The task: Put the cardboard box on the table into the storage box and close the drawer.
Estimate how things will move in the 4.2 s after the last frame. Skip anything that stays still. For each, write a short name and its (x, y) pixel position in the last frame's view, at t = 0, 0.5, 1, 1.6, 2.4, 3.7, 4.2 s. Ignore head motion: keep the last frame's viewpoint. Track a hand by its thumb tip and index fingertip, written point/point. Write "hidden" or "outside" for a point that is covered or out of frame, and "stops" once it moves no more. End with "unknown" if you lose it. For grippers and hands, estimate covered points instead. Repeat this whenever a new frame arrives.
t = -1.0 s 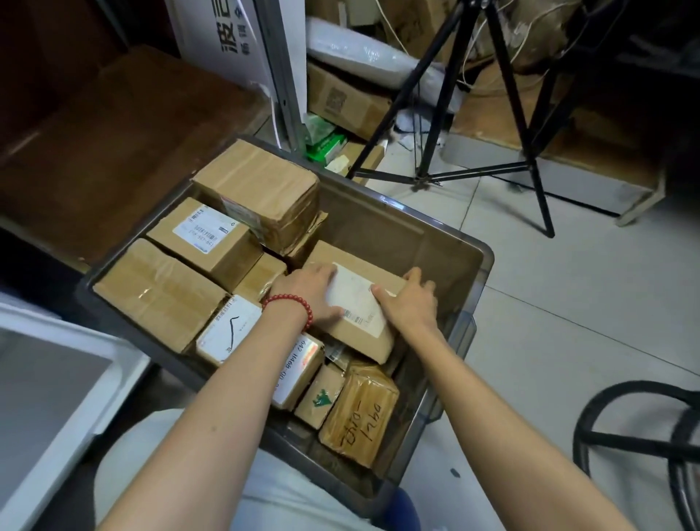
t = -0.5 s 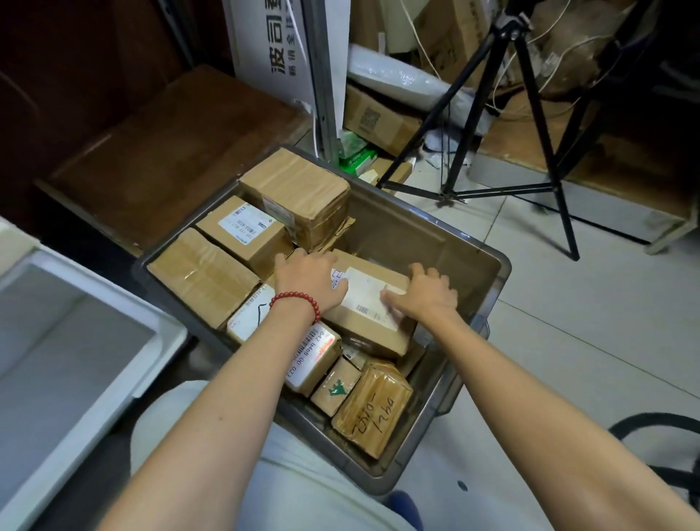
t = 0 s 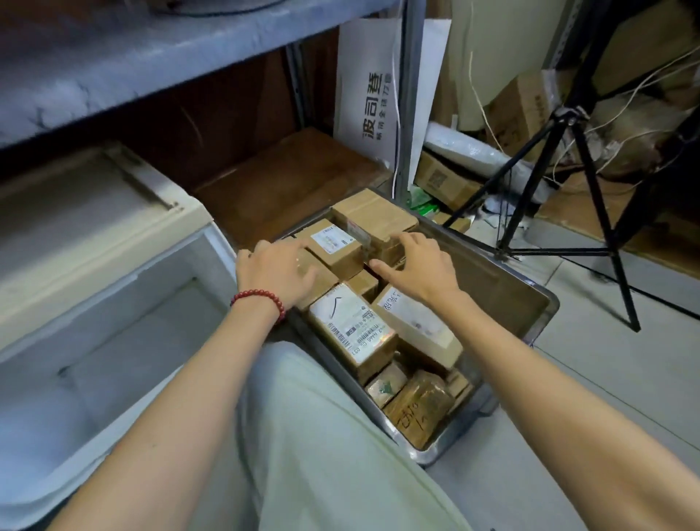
translucent ribbed storage box door: hidden hidden hidden (37, 333) (37, 353) (68, 418) (93, 392)
left hand: (316, 262)/(304, 243) (63, 348)/(33, 321) outside outside (15, 401)/outside (74, 530)/(55, 492) (119, 502)/(100, 475)
right hand: (372, 259)/(391, 235) (145, 297)/(144, 243) (79, 324)/(65, 296) (83, 305)/(80, 298) (92, 353)/(104, 316) (173, 450)/(163, 405) (200, 436)/(186, 398)

